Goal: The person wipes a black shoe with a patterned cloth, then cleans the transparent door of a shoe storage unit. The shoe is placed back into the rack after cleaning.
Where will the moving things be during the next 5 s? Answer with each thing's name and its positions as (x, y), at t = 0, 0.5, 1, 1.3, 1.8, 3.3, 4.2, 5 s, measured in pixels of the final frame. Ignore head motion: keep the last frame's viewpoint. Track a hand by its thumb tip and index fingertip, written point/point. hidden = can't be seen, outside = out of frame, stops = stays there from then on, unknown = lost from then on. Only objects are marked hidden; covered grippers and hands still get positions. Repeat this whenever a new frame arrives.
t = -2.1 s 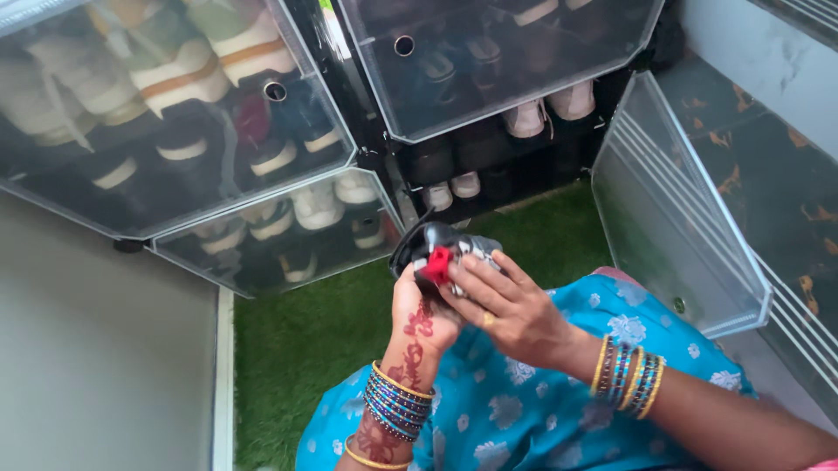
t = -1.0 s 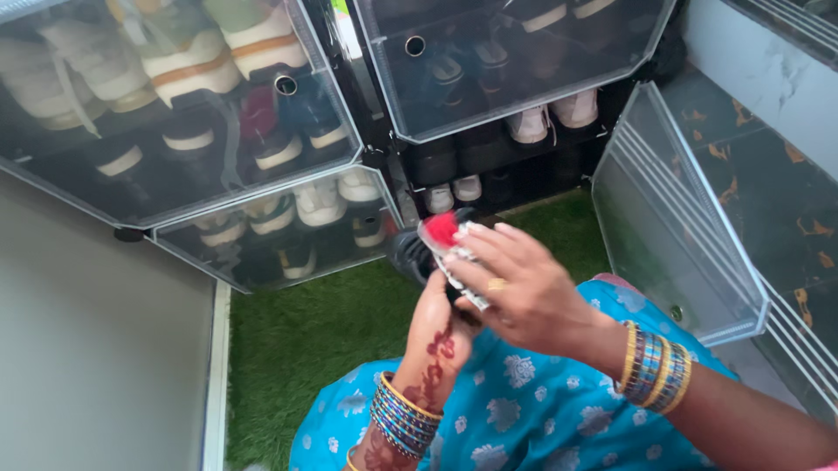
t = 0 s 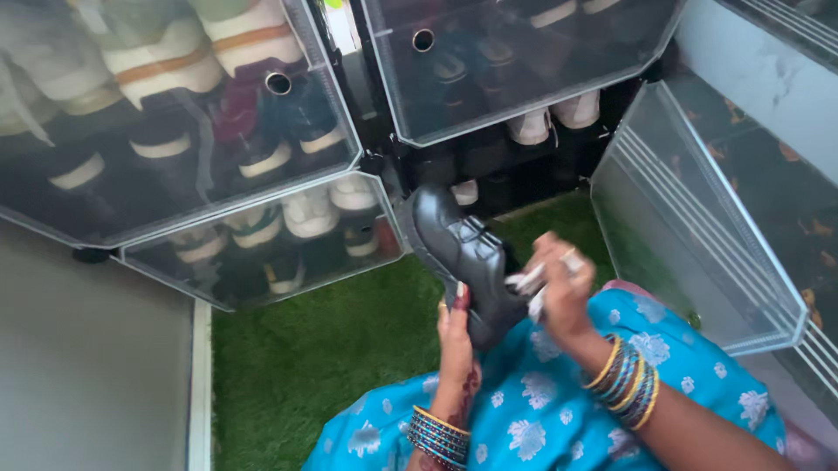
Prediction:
black strap shoe: (466, 262) (453, 244) (483, 273) (479, 266) (441, 270) (438, 270) (456, 269) (505, 233)
red and white patterned cloth: (533, 284) (439, 269) (450, 175) (495, 218) (473, 236) (476, 280) (536, 233) (565, 196)
left hand: (458, 290)/(467, 278) (440, 298)/(453, 284) (470, 301)/(475, 287) (447, 297)/(475, 287) (414, 302)/(443, 282) (411, 297)/(446, 278) (420, 300)/(452, 288) (425, 307)/(451, 300)
right hand: (550, 247)/(539, 264) (454, 322)/(440, 275) (453, 211)/(448, 180) (475, 172)/(457, 177) (475, 247)/(459, 224) (502, 313)/(473, 275) (545, 241)/(537, 212) (534, 192)/(556, 167)

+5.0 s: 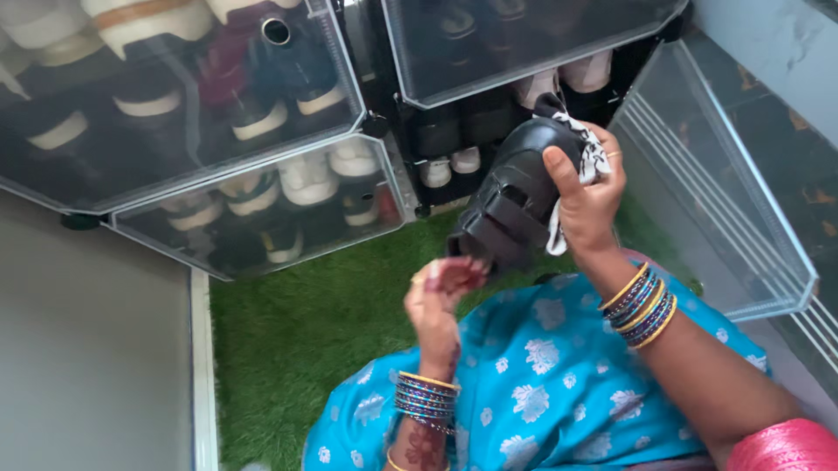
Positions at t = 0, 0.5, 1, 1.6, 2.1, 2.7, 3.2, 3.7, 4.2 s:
black strap shoe: (517, 196) (501, 219) (484, 229) (473, 221) (471, 221) (476, 226) (482, 230) (491, 216) (492, 208)
red and white patterned cloth: (583, 157) (561, 182) (568, 163) (482, 270) (428, 251) (534, 148) (511, 207) (558, 204) (506, 268)
left hand: (431, 273)/(458, 266) (429, 256)/(443, 274) (419, 262)/(476, 248) (365, 269)/(459, 239) (409, 276)/(460, 239) (373, 268)/(457, 244) (374, 265)/(467, 237) (387, 258)/(465, 230) (463, 244)/(469, 223)
right hand: (551, 151)/(575, 126) (523, 194)/(552, 155) (574, 180)/(580, 150) (503, 301)/(484, 282) (465, 277)/(433, 254) (547, 176)/(534, 153) (514, 242)/(511, 203) (563, 228)/(563, 182) (537, 290)/(525, 267)

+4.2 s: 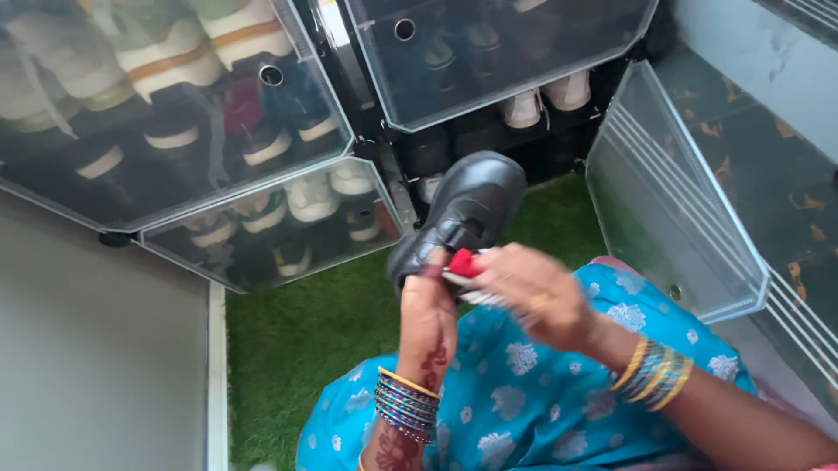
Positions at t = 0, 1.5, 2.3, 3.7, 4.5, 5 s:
black strap shoe: (461, 220) (462, 204) (453, 227) (496, 216) (473, 241) (374, 199)
red and white patterned cloth: (467, 275) (435, 246) (455, 232) (671, 251) (543, 206) (344, 208)
transparent shoe rack door: (670, 194) (670, 194) (670, 194) (637, 193) (594, 184) (594, 184)
left hand: (434, 254)/(441, 235) (503, 285)/(517, 247) (465, 300)/(472, 285) (496, 268)/(503, 260) (462, 230)/(469, 245) (291, 238)/(340, 201)
right hand: (498, 294)/(483, 272) (454, 279)/(431, 250) (466, 281)/(450, 231) (669, 214)/(677, 198) (518, 181)/(540, 165) (351, 244)/(342, 209)

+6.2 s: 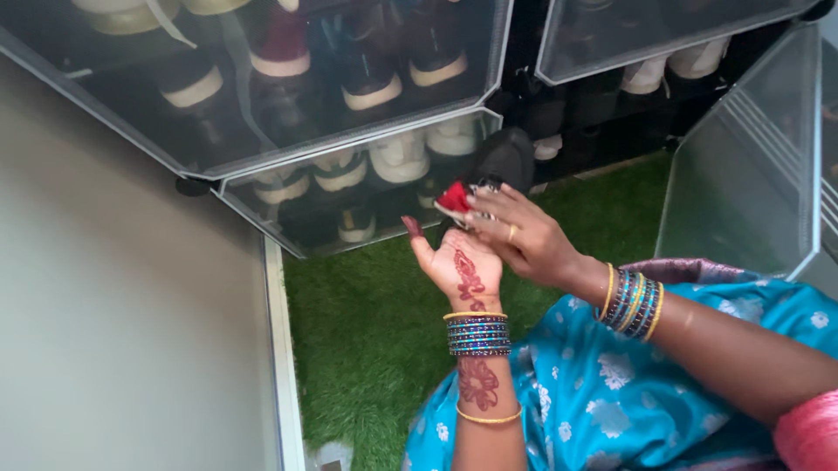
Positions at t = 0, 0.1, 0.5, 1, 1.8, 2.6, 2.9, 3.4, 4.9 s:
black strap shoe: (495, 177) (499, 173) (513, 164) (524, 161) (546, 162) (538, 183) (557, 207) (606, 207) (566, 208)
red and white patterned cloth: (463, 203) (468, 205) (460, 184) (466, 187) (490, 184) (526, 214) (668, 228) (705, 211) (612, 186)
left hand: (402, 218)/(460, 187) (411, 223)/(461, 192) (406, 225)/(462, 186) (418, 211)/(472, 180) (434, 215)/(485, 182) (439, 214)/(486, 182) (482, 219)/(532, 203) (521, 223)/(578, 209) (492, 226)/(534, 211)
right hand: (483, 240)/(467, 218) (491, 238)/(473, 221) (477, 229)/(461, 195) (477, 232)/(464, 202) (502, 241)/(492, 199) (555, 251)/(531, 229) (677, 212)/(667, 204) (724, 209)/(707, 194) (613, 223)/(612, 188)

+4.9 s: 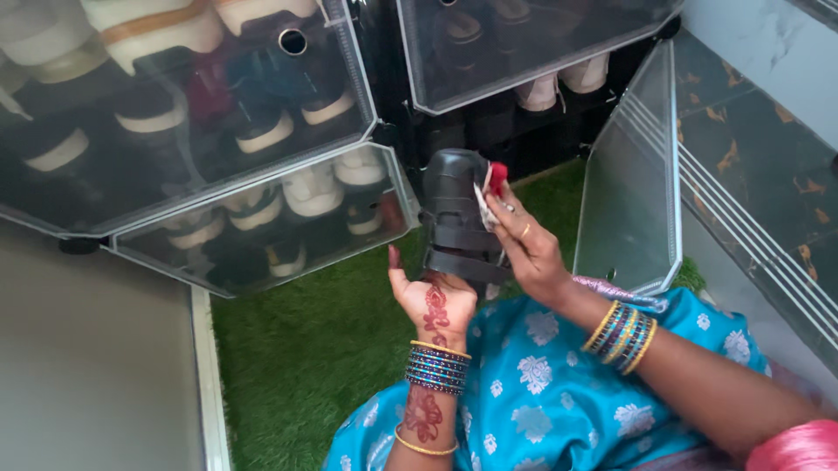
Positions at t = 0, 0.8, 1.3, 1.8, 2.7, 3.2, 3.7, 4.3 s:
black strap shoe: (461, 220) (503, 202) (537, 178) (511, 192) (548, 161) (547, 179) (511, 164) (487, 162)
red and white patterned cloth: (491, 196) (654, 217) (708, 215) (561, 141) (594, 126) (580, 135) (554, 142) (538, 157)
transparent shoe rack door: (631, 177) (669, 164) (707, 175) (750, 173) stops
left hand: (391, 245)/(433, 225) (433, 222)/(480, 202) (478, 183)/(521, 167) (534, 198)/(550, 205) (478, 149)/(543, 144) (464, 160)/(537, 165) (435, 176)/(486, 153) (444, 169)/(465, 150)
right hand: (499, 231)/(489, 199) (662, 203)/(648, 191) (724, 197)/(716, 182) (570, 171)/(566, 144) (599, 142)/(592, 128) (597, 154)/(583, 142) (560, 179)/(553, 143) (544, 199)/(540, 160)

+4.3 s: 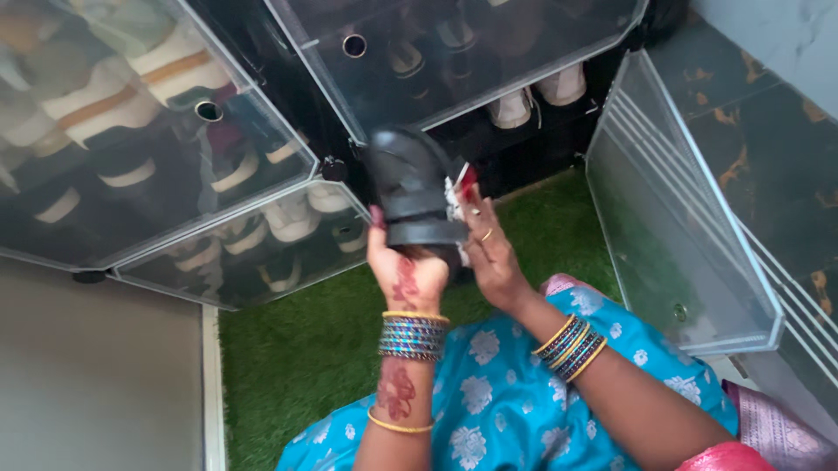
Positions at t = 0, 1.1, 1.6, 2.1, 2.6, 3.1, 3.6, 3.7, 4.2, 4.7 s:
black strap shoe: (416, 199) (440, 206) (418, 197) (435, 234) (449, 227) (400, 218) (362, 227) (351, 229) (409, 231) (407, 237)
red and white patterned cloth: (460, 195) (481, 184) (425, 231) (435, 219) (457, 228) (434, 249) (417, 243) (413, 253) (445, 220) (477, 213)
left hand: (371, 210)/(394, 188) (378, 219)/(429, 196) (348, 211)/(394, 191) (382, 219)/(445, 206) (384, 215)/(452, 209) (307, 240)/(367, 202) (323, 263)/(340, 226) (320, 260)/(332, 229) (390, 251)/(402, 230) (386, 239)/(402, 226)
right hand: (469, 236)/(461, 197) (490, 213)/(485, 187) (444, 259)/(429, 240) (451, 246)/(437, 228) (459, 240)/(464, 231) (444, 272)/(435, 256) (434, 279)/(419, 253) (432, 286)/(413, 263) (459, 251)/(443, 220) (490, 208)/(480, 193)

